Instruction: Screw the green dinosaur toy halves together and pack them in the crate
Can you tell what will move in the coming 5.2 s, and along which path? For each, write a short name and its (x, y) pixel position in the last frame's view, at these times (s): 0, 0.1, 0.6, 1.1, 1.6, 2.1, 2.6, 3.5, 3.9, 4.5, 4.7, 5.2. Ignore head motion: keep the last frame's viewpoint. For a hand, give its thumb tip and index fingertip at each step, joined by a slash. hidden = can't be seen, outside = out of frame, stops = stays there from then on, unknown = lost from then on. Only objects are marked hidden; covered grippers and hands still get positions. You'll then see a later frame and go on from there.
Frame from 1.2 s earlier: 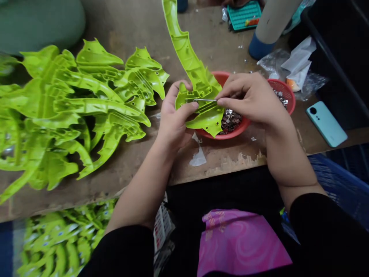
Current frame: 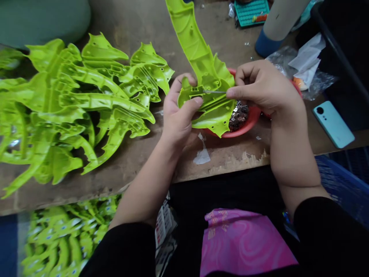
green dinosaur toy half: (209, 88) (206, 86) (205, 88) (207, 89) (211, 89) (213, 89) (205, 85) (208, 82) (209, 82) (283, 73) (296, 72) (323, 208)
blue-handled screwdriver: (224, 92) (223, 93) (221, 96) (218, 99) (220, 100) (258, 82) (245, 89) (244, 97) (241, 95) (312, 103) (320, 104) (318, 141)
left hand: (210, 95)/(191, 86) (206, 96)/(186, 86) (203, 93)/(185, 83) (211, 97)/(192, 89) (220, 103)/(201, 90) (216, 102)/(200, 87) (214, 101)/(200, 88) (221, 100)/(202, 94) (218, 98)/(204, 93) (192, 77)/(177, 57) (177, 69)/(154, 61) (171, 60)/(141, 63)
right hand: (213, 95)/(243, 92) (218, 84)/(239, 91) (214, 105)/(232, 98) (211, 104)/(232, 103) (215, 103)/(232, 103) (223, 88)/(242, 87) (195, 74)/(214, 94) (201, 73)/(210, 101) (205, 74)/(202, 94) unknown

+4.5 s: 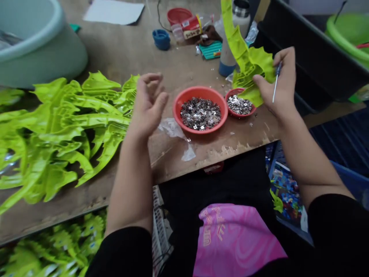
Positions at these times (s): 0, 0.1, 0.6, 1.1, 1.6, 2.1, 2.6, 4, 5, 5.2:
green dinosaur toy half: (235, 85) (243, 83) (300, 185) hidden hidden hidden hidden hidden hidden hidden
green dinosaur toy half: hidden hidden (114, 83) outside (154, 111) (139, 73) (164, 86) hidden (180, 97) (180, 96)
blue-handled screwdriver: (258, 101) (265, 101) (270, 126) (275, 156) (244, 94) (212, 106) (209, 113) (209, 102) (209, 103) (207, 105)
left hand: (168, 92)/(158, 82) (159, 90)/(141, 87) (154, 85)/(130, 89) outside/(42, 56) (59, 127)/(109, 93) (150, 92)/(151, 80) (162, 94)/(155, 84) unknown

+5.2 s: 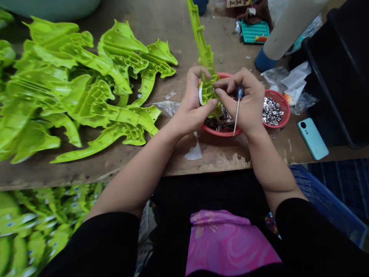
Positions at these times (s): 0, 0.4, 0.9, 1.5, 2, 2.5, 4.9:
blue-handled screwdriver: (238, 104) (243, 100) (292, 83) (278, 103) (283, 103) (307, 144) outside
light blue smartphone: (313, 138) (313, 138) (313, 138) (313, 138) (313, 138) (309, 132) (337, 162)
left hand: (221, 103)/(209, 83) (219, 111)/(212, 85) (212, 93)/(194, 69) (208, 89)/(196, 67) (204, 95)/(197, 67) (208, 96)/(201, 70) unknown
right hand: (210, 87)/(226, 94) (216, 88)/(233, 91) (267, 83)/(276, 83) (262, 104)/(270, 100) (267, 103)/(279, 97) (299, 139)/(312, 136) (358, 162)/(322, 147)

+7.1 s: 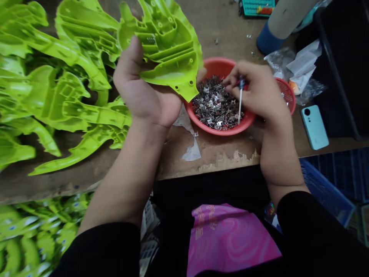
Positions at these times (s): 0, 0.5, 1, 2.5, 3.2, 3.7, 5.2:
green dinosaur toy half: (161, 38) (194, 55) (215, 85) (207, 81) (209, 83) (209, 84) (209, 100)
blue-handled screwdriver: (240, 94) (281, 98) (321, 74) (322, 91) (293, 93) (304, 89) (240, 81)
left hand: (134, 30)/outside (178, 70)/outside (202, 97)/(222, 60) (193, 93)/(217, 51) (199, 93)/(222, 61) (199, 91)/(222, 62) (199, 103)/(213, 90)
right hand: (235, 91)/(236, 89) (265, 96)/(278, 95) (274, 66)/(309, 56) (280, 83)/(313, 78) (275, 91)/(289, 88) (280, 90)/(302, 81) (218, 73)/(226, 78)

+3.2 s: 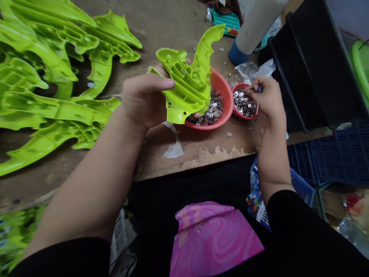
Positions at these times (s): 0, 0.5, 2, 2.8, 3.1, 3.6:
green dinosaur toy half: (187, 81) (187, 82) (188, 96) (193, 88) (185, 72) (182, 72)
blue-handled screwdriver: (259, 97) (266, 94) (214, 81) (240, 58) (246, 63) hidden
left hand: (179, 87)/(198, 64) (178, 85)/(199, 65) (179, 98)/(191, 87) (181, 89)/(200, 71) (180, 78)/(175, 57) (183, 77)/(168, 61)
right hand: (246, 96)/(255, 93) (249, 94)/(264, 88) (195, 74)/(202, 77) (216, 16)/(209, 31) (238, 51)/(227, 78) unknown

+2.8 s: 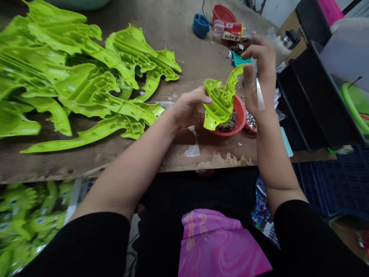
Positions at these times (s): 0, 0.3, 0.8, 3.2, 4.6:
green dinosaur toy half: (220, 102) (216, 91) (212, 90) (209, 89) (220, 94)
blue-handled screwdriver: (258, 85) (259, 88) hidden (228, 92) (227, 104)
left hand: (214, 101)/(226, 91) (213, 94)/(210, 81) (213, 94)/(203, 83) (207, 89)/(195, 80) (220, 100)/(208, 93)
right hand: (248, 63)/(237, 67) (255, 81)/(242, 97) unknown

